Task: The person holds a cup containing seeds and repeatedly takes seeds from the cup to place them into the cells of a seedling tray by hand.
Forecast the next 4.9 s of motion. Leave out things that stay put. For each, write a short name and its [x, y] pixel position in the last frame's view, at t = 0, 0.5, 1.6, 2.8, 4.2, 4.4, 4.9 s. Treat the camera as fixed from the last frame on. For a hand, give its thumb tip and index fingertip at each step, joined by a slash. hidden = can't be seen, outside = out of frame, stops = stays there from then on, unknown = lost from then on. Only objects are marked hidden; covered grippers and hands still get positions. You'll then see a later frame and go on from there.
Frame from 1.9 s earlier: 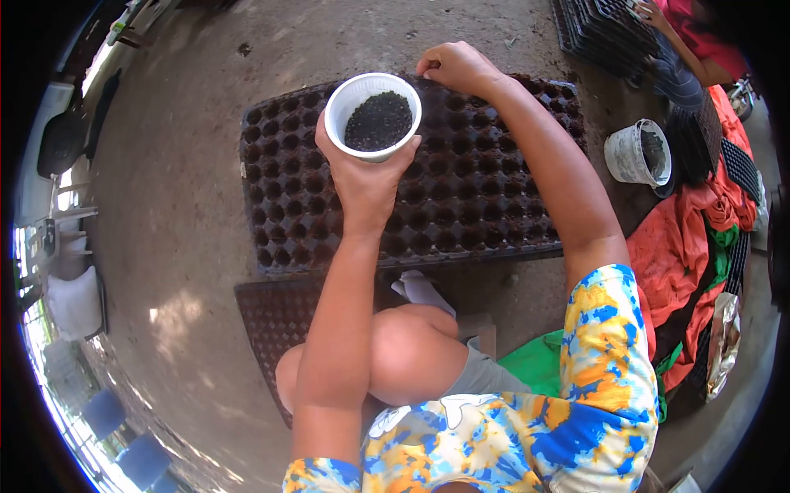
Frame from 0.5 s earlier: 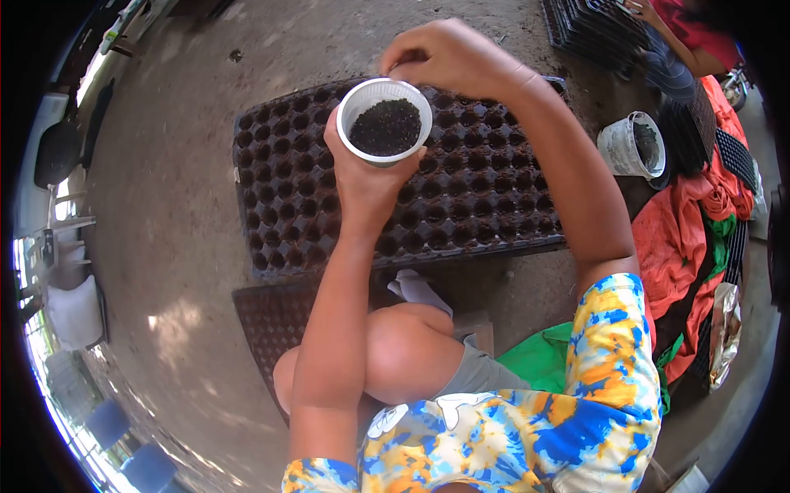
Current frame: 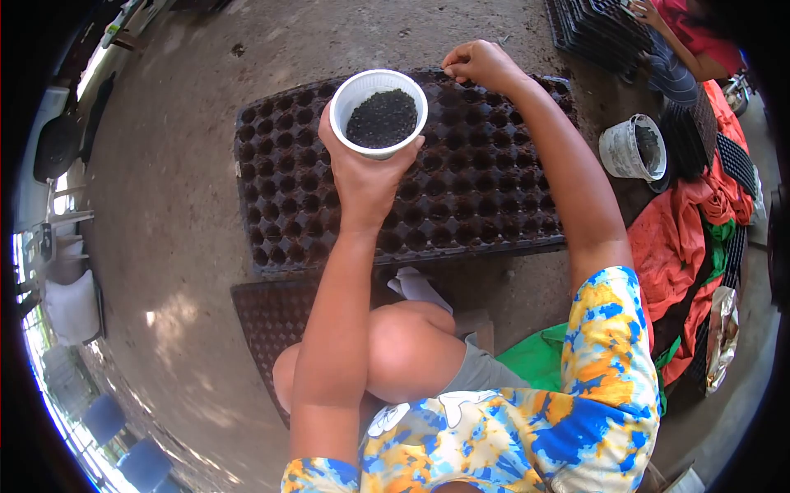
white plastic cup of seeds: [378, 115] [372, 114] [352, 129] [322, 150] [311, 159] [316, 157] [320, 154]
left hand: [425, 140]/[348, 95] [419, 141]/[340, 96] [396, 151]/[319, 115] [376, 170]/[291, 136] [366, 179]/[281, 146] [372, 178]/[283, 144] [375, 175]/[286, 140]
right hand: [449, 72]/[446, 70] [452, 96]/[447, 88] [360, 74]/[354, 68] [385, 66]/[383, 63] [399, 117]/[396, 109] [399, 120]/[398, 114] [406, 118]/[402, 112]

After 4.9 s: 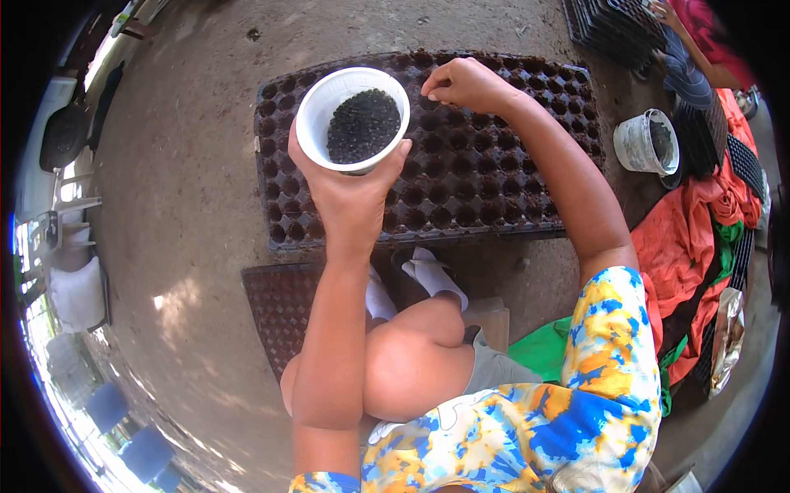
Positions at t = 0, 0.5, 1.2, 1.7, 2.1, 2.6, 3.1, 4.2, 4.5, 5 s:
white plastic cup of seeds: [353, 120] [350, 121] [346, 121] [346, 120] [344, 121] [382, 127] [354, 124] [391, 130] [370, 128] [349, 124]
left hand: [409, 143]/[317, 104] [406, 144]/[311, 105] [402, 142]/[315, 108] [402, 143]/[316, 109] [401, 143]/[314, 109] [432, 161]/[350, 100] [409, 151]/[321, 110] [436, 165]/[362, 99] [416, 158]/[332, 107] [405, 147]/[316, 111]
right hand: [432, 97]/[427, 91] [432, 98]/[422, 90] [433, 117]/[428, 110] [426, 119]/[431, 111] [426, 122]/[431, 116] [386, 137]/[384, 128] [420, 101]/[409, 92] [370, 134]/[364, 130] [412, 110]/[400, 102] [440, 163]/[430, 156]

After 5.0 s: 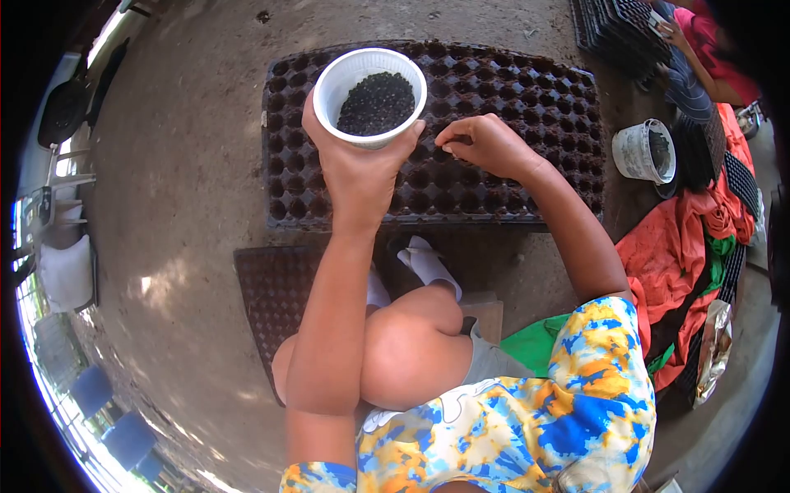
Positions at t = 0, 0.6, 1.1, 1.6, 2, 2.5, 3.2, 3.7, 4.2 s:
white plastic cup of seeds: [370, 97] [369, 98] [368, 97] [373, 96] [370, 97] [372, 96] [409, 112] [392, 102] [375, 99]
left hand: [424, 124]/[338, 81] [422, 125]/[338, 81] [422, 125]/[336, 81] [425, 127]/[333, 79] [423, 126]/[331, 79] [425, 124]/[334, 79] [452, 148]/[384, 74] [435, 137]/[351, 80] [422, 127]/[337, 83]
right hand: [449, 149]/[439, 141] [449, 148]/[441, 139] [452, 181]/[444, 172] [451, 154]/[453, 155] [452, 153]/[455, 154] [448, 154]/[452, 154] [395, 114]/[393, 114] [432, 97]/[419, 89] [457, 198]/[446, 192]

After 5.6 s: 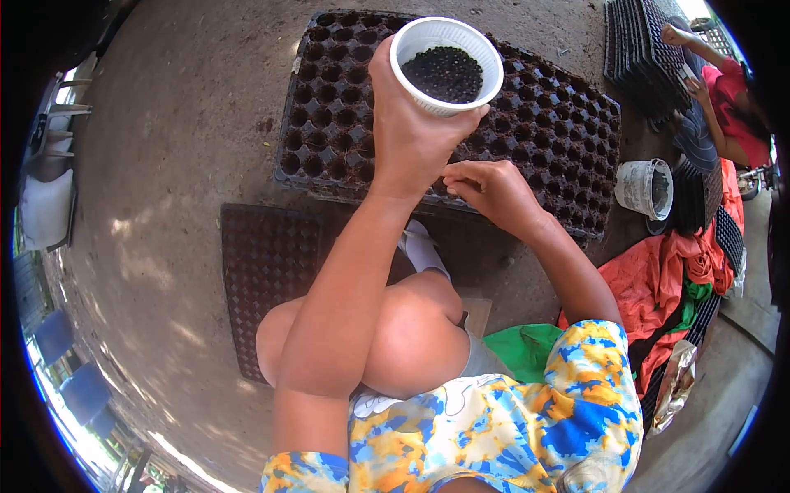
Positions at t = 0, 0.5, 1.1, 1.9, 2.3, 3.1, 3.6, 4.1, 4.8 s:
white plastic cup of seeds: [446, 65] [441, 67] [458, 79] [411, 59] [412, 57] [412, 58] [412, 57] [410, 56] [442, 60]
left hand: [481, 108]/[408, 37] [483, 112]/[405, 40] [494, 122]/[430, 42] [464, 89]/[380, 39] [464, 89]/[380, 39] [464, 90]/[376, 38] [464, 89]/[378, 35] [462, 90]/[372, 35] [484, 103]/[409, 31]
right hand: [452, 186]/[443, 173] [492, 120]/[488, 106] [448, 73]/[440, 56] [457, 137]/[453, 127] [456, 135]/[455, 126] [457, 112]/[458, 103] [460, 111]/[457, 102] [462, 100]/[458, 90] [427, 68]/[419, 67]

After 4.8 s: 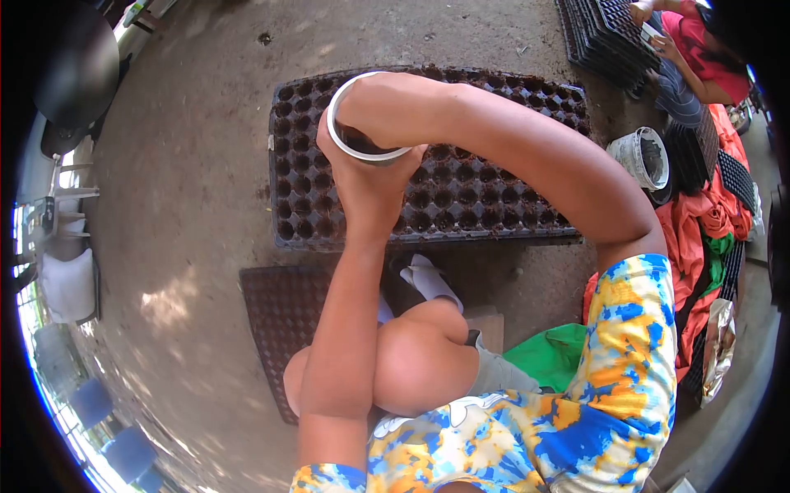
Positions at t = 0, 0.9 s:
white plastic cup of seeds: [374, 118] [345, 124]
left hand: [423, 144]/[339, 102] [397, 138]/[310, 116]
right hand: [366, 128]/[362, 127] [416, 106]/[407, 102]

